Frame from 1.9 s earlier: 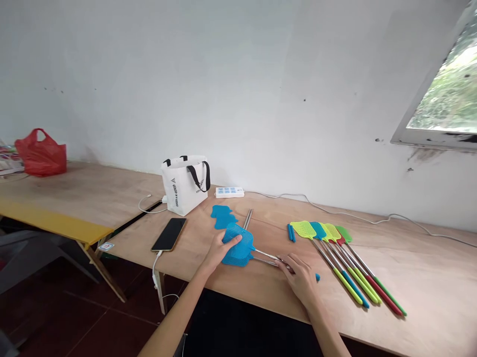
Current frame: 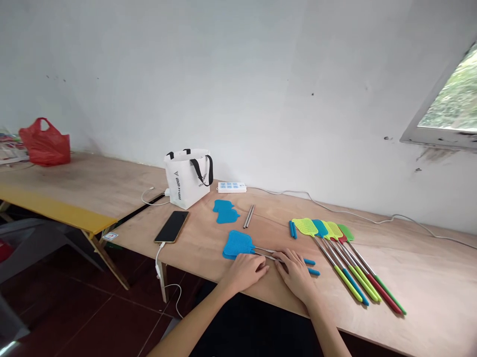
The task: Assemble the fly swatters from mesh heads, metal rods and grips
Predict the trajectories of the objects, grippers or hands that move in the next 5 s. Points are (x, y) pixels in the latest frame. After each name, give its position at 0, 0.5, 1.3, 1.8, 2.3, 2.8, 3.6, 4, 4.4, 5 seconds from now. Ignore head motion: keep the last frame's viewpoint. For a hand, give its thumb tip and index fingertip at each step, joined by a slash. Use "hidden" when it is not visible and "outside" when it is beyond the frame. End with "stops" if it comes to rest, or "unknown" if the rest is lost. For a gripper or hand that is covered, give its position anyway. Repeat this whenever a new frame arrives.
right hand: (278, 261)/(271, 257) (278, 261)/(271, 257) (273, 261)/(274, 270) (271, 262)/(275, 276) (272, 261)/(274, 273) (272, 261)/(275, 273) (272, 261)/(274, 272) (280, 260)/(283, 272) (287, 257)/(285, 253) (287, 258)/(286, 258)

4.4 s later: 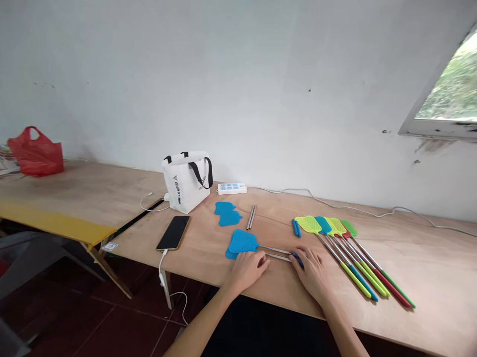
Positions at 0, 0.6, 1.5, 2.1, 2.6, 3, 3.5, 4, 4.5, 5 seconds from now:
blue telescopic fly swatter: (273, 250) (273, 252) (269, 250) (265, 251) (258, 244) (248, 237) (251, 235) (247, 233) (247, 235) (249, 237)
left hand: (268, 261)/(262, 269) (268, 262)/(263, 268) (264, 244)/(269, 244) (255, 237)/(262, 247) (249, 232)/(256, 243) (224, 217)/(229, 231) (208, 209)/(217, 222) (193, 206)/(204, 215) (192, 207)/(200, 218) (196, 212)/(207, 224)
right hand: (293, 257)/(290, 253) (293, 258)/(291, 257) (288, 257)/(287, 262) (280, 258)/(279, 266) unknown

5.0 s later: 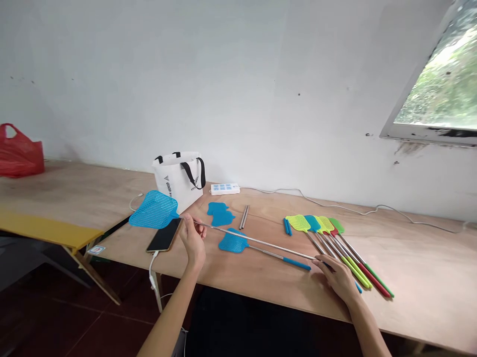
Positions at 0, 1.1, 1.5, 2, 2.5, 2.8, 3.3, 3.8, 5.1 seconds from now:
blue telescopic fly swatter: (241, 236) (253, 248) (254, 250) stops
left hand: (188, 213)/(199, 224) (258, 245)/(263, 256) (263, 250)/(262, 256) (265, 251)/(262, 256) (266, 251)/(261, 256) (266, 251)/(261, 256) (265, 249)/(263, 255) (266, 252)/(262, 257) (252, 243)/(259, 255)
right hand: (314, 261)/(313, 263) (266, 259)/(261, 263) (265, 260)/(261, 262) (265, 261)/(262, 264) (267, 261)/(262, 264) (265, 261)/(262, 265) (267, 261)/(261, 262) (265, 261)/(262, 265) (264, 260)/(257, 260)

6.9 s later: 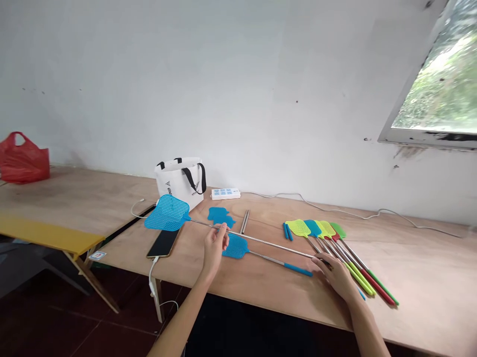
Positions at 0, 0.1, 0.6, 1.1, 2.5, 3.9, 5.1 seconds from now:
blue telescopic fly swatter: (246, 237) (246, 237) (245, 235) (242, 238) (258, 257) (241, 238) (259, 256)
left hand: (227, 223)/(229, 232) (233, 226)/(234, 234) (221, 220)/(225, 225) (185, 217)/(197, 226) (269, 259)/(273, 270) (192, 216)/(201, 224) (263, 251)/(274, 252)
right hand: (313, 258)/(312, 260) (313, 259)/(312, 260) (312, 257)/(312, 259) (312, 257)/(310, 256) (269, 266)/(261, 263) (311, 262)/(310, 264) (275, 262)/(271, 267)

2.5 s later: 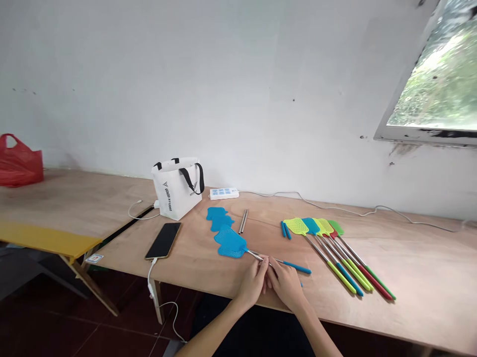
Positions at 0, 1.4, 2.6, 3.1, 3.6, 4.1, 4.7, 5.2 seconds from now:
blue telescopic fly swatter: (257, 256) (240, 238) (257, 255) (256, 251) (258, 256) (255, 250) (271, 250) (266, 257)
left hand: (268, 258)/(272, 269) (190, 216)/(200, 224) (262, 250)/(273, 250) (258, 245)/(268, 250) (260, 250)/(271, 254) (256, 244)/(264, 248) (260, 266)/(270, 263) (261, 268)/(265, 267)
right hand: (268, 265)/(260, 262) (309, 259)/(309, 262) (274, 261)/(271, 266) (270, 259)/(265, 266) (269, 262)/(262, 262) (270, 259)/(266, 262) (287, 256)/(285, 259) (289, 263)/(274, 257)

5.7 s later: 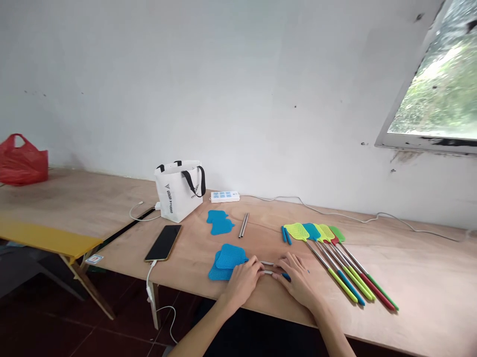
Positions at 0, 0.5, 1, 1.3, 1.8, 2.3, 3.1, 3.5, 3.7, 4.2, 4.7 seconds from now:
blue telescopic fly swatter: (263, 273) (258, 276) (260, 252) (255, 252) (250, 247) (239, 241) (237, 247) (237, 243) (244, 240) (260, 260) (257, 258)
left hand: (263, 271)/(263, 274) (255, 275)/(259, 279) (264, 254)/(269, 262) (260, 250)/(268, 258) (237, 234)/(242, 243) (173, 214)/(180, 225) (151, 221)/(166, 226) (171, 217)/(182, 227) (191, 219)/(202, 226) (262, 254)/(274, 258) (264, 254)/(275, 263)
right hand: (277, 272)/(274, 271) (273, 273)/(272, 280) (281, 263)/(277, 262) (272, 267)/(267, 268) (281, 262)/(281, 271) (330, 270)/(326, 266) (328, 268)/(325, 265) (325, 266)/(321, 264) (321, 264)/(316, 262) (280, 267)/(274, 270) (275, 268)/(269, 267)

